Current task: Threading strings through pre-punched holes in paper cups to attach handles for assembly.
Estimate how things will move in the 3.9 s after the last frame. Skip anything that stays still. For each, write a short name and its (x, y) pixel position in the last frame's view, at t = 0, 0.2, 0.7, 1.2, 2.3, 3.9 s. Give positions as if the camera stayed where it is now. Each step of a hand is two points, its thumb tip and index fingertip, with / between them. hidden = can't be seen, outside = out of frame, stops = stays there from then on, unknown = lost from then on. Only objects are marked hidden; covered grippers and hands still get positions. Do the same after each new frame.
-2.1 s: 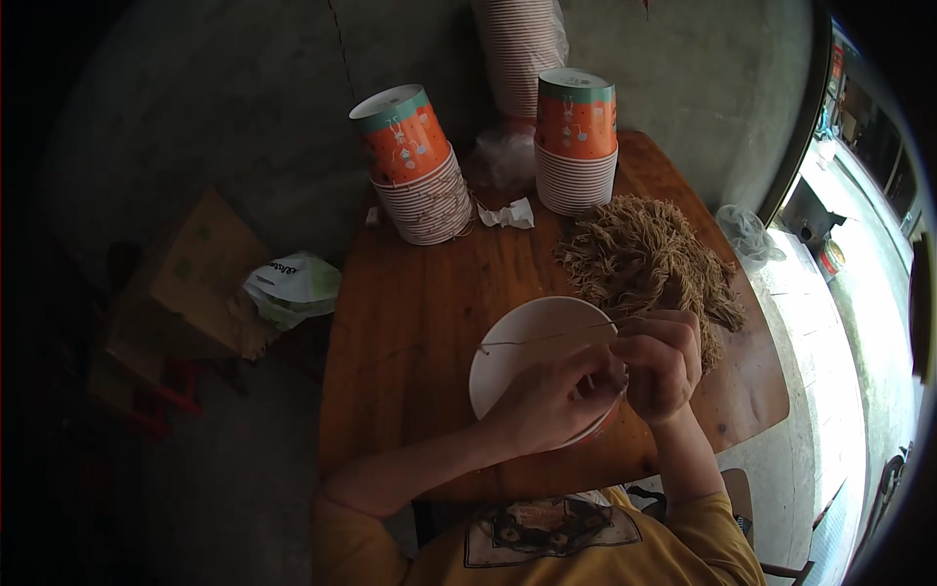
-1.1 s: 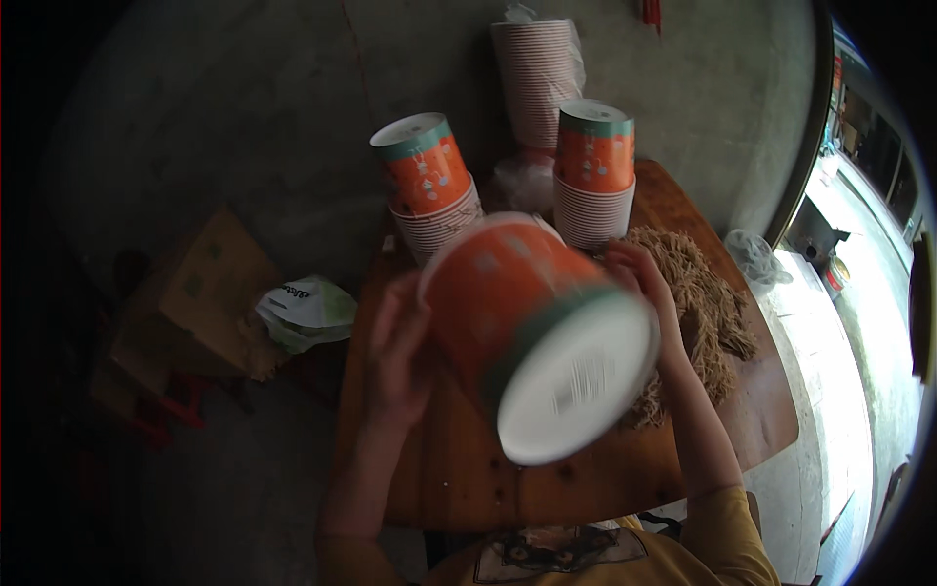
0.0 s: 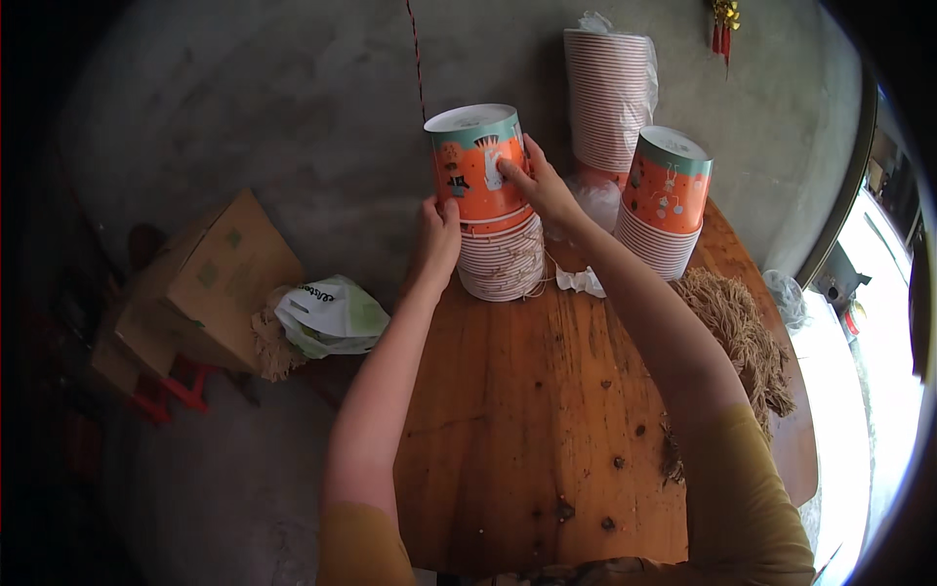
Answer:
orange paper cup: (668, 180) (668, 180) (668, 180) (671, 167) (572, 376) (561, 381)
left hand: (449, 196)/(435, 189) (457, 216)/(438, 202) (457, 279)/(446, 265) (496, 326)/(498, 312) (590, 446)/(599, 429) (543, 415)/(560, 395)
right hand: (499, 161)/(523, 137) (504, 175)/(523, 150) (642, 144)/(678, 115) (653, 118)/(674, 125) (741, 343)/(736, 332) (691, 423)/(689, 418)

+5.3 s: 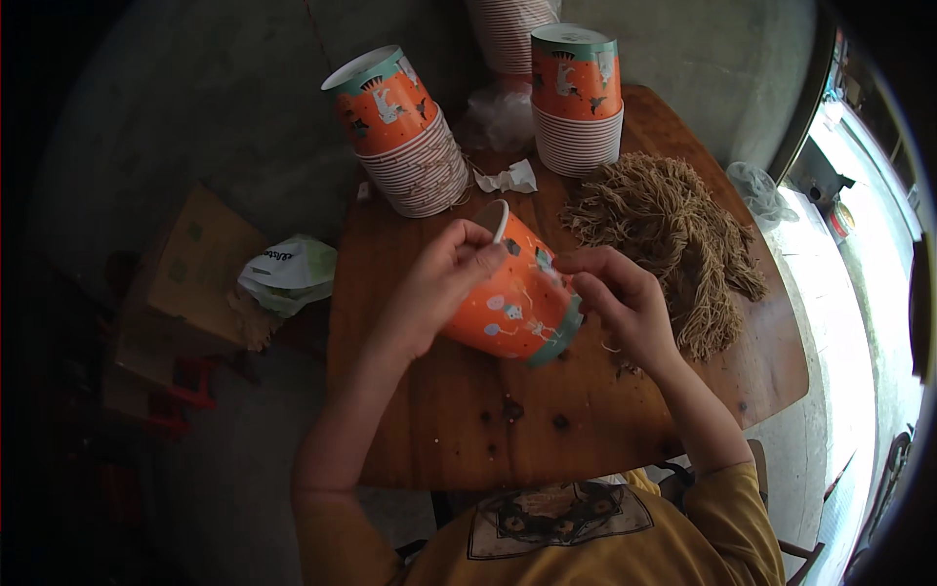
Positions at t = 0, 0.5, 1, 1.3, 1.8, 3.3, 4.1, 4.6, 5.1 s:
orange paper cup: (508, 290) (522, 288) (528, 283) (520, 273) (546, 295) (539, 301) (561, 282) (560, 291) (560, 291)
piece of tan string: (565, 275) (618, 307) (610, 312) (601, 306) (566, 290) (589, 324) (620, 269) (615, 268) (608, 277)
left hand: (500, 248)/(499, 241) (583, 322)/(592, 307) (584, 333)/(594, 318) (567, 311)/(584, 285) (521, 303)/(528, 254) (569, 320)/(572, 315) (622, 254)/(627, 257) (617, 293)/(619, 297) (612, 292)/(618, 300)
right hand: (578, 280)/(567, 268) (662, 288)/(649, 309) (616, 326)/(623, 319) (610, 315)/(617, 315) (571, 301)/(582, 294) (594, 334)/(611, 324) (626, 308)/(622, 298) (626, 237)/(626, 241) (633, 254)/(638, 237)

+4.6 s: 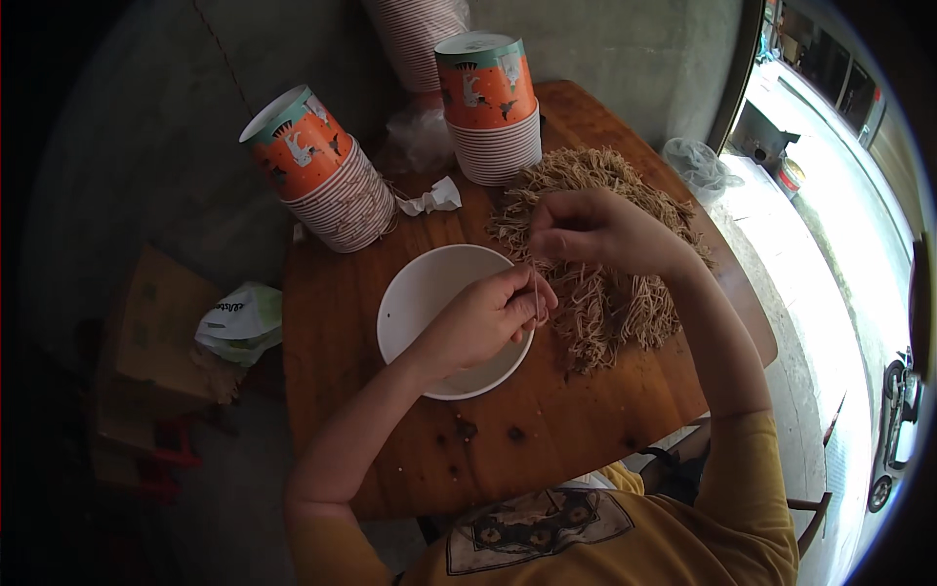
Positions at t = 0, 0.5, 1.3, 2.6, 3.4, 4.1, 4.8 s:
piece of tan string: (536, 278) (533, 287) (539, 294) (547, 311) stops
left hand: (544, 302)/(548, 305) (539, 303)/(547, 308) (535, 300)/(542, 297) (541, 328)/(535, 296) (538, 322)/(538, 289) (529, 326)/(533, 301) (536, 322)/(531, 311)
right hand: (539, 246)/(543, 249) (556, 259)/(560, 240) (543, 334)/(552, 325) (567, 316)/(568, 308) (555, 326)/(561, 314) stops

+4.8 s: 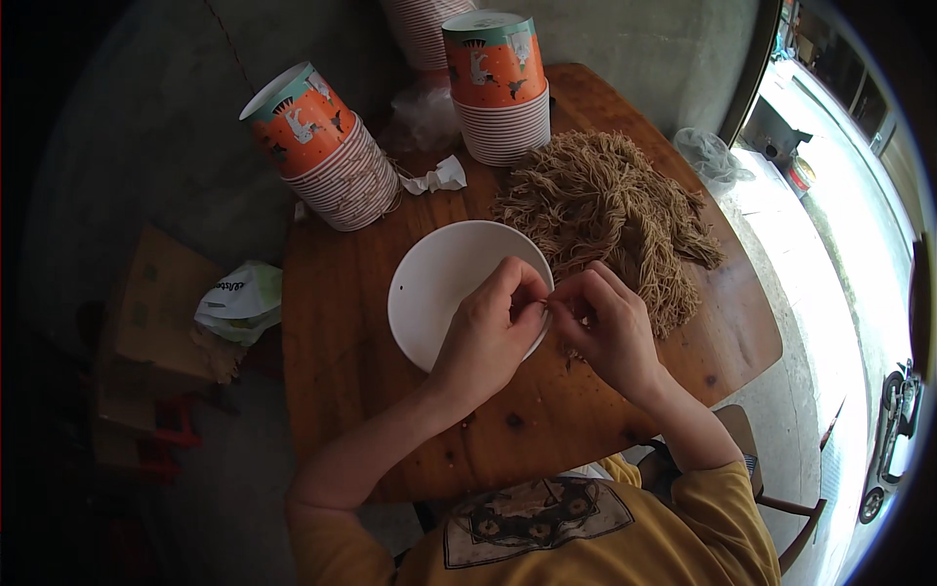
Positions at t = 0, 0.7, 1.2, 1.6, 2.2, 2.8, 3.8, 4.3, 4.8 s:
piece of tan string: (546, 300) (544, 296) (554, 291) (561, 293) (560, 292) (562, 293) (563, 296) (564, 294) (559, 304)
left hand: (539, 306)/(535, 293) (545, 298)/(536, 274) (551, 304)/(550, 284) (558, 304)/(555, 296) (551, 298)/(547, 294) (552, 297)/(549, 297) (551, 301)/(542, 295) (550, 298)/(539, 292) (541, 299)/(535, 291)
right hand: (557, 308)/(564, 299) (567, 308)/(563, 297) (564, 290)/(564, 285) (571, 284)/(569, 280) (569, 301)/(560, 273) (565, 303)/(569, 292) (578, 289)/(574, 291) (570, 300)/(567, 289) (573, 310)/(579, 298)

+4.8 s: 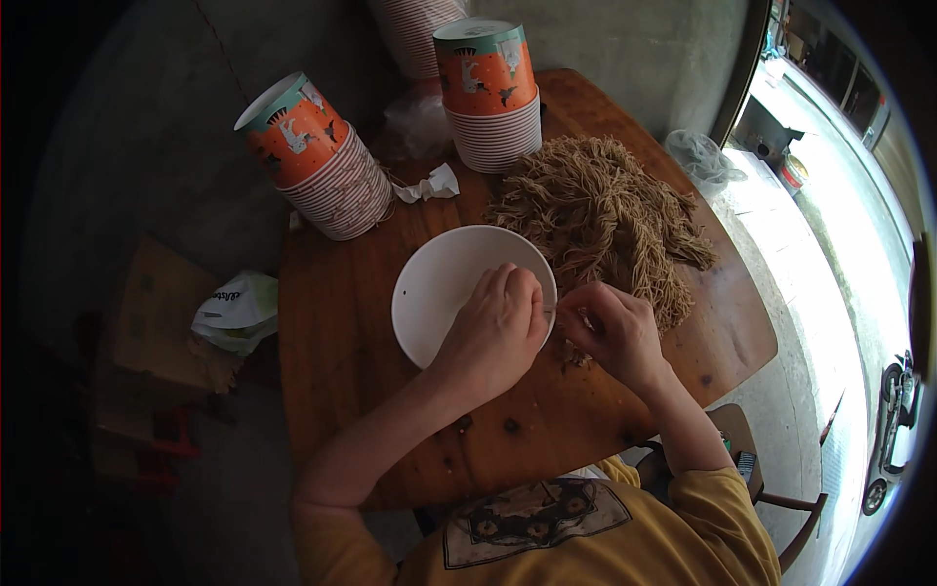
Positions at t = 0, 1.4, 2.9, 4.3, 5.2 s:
orange paper cup: (470, 299) (470, 299) (470, 299) (394, 280) (404, 304)
piece of tan string: (552, 309) (519, 316) (431, 263) (470, 259) (438, 305)
left hand: (535, 304)/(528, 297) (498, 361)/(497, 322) (345, 320)/(348, 293) (419, 329)/(418, 292) (416, 329)/(418, 267)
right hand: (566, 314)/(572, 302) (542, 311)/(535, 299) (614, 196)/(574, 171) (506, 261)/(491, 274) (462, 319)/(467, 316)

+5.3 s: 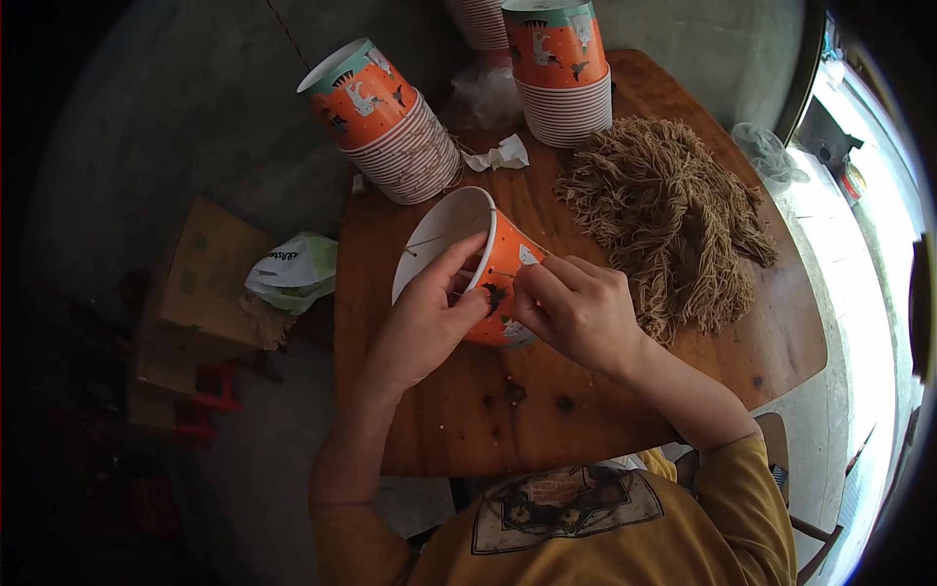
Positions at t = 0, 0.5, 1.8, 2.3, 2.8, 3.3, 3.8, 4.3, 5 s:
orange paper cup: (473, 270) (473, 268) (517, 271) stops
piece of tan string: (505, 272) (493, 263) (585, 255) (588, 250) (590, 239) (604, 264) (610, 260) (608, 265) (588, 264)
left hand: (483, 294)/(492, 233) (499, 297)/(508, 245) (578, 265)/(581, 261) (597, 272)/(598, 279) (596, 271)/(602, 268) (596, 266)/(598, 258) (611, 274)/(604, 259) (599, 258)/(604, 264) (591, 275)/(590, 257)
right hand: (518, 293)/(539, 291) (527, 295)/(542, 294) (618, 265)/(599, 246) (607, 255)/(578, 235) (622, 244)/(600, 221) (612, 273)/(614, 257) (621, 261)/(624, 249) (628, 272)/(634, 262) (619, 297)/(610, 286)

